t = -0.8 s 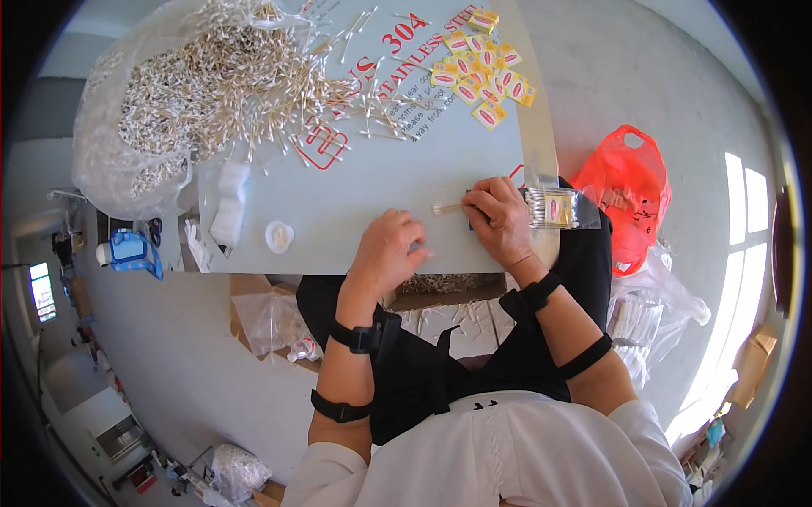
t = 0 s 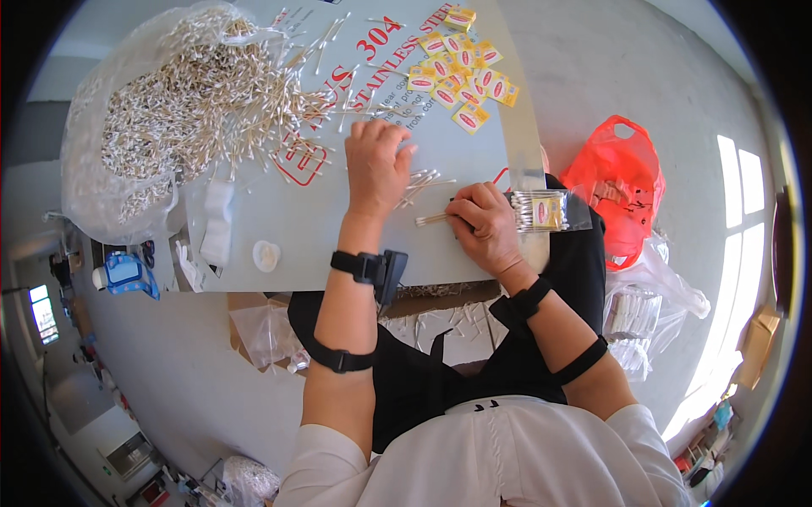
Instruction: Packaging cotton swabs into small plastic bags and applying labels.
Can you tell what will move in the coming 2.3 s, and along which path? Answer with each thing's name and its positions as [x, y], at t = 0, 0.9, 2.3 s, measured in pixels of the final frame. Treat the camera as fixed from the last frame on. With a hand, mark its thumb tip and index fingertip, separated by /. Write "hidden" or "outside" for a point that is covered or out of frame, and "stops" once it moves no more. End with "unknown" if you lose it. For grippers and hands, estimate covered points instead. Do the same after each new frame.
left hand: [416, 152]/[410, 148] [376, 215]/[380, 205] [402, 180]/[398, 173]

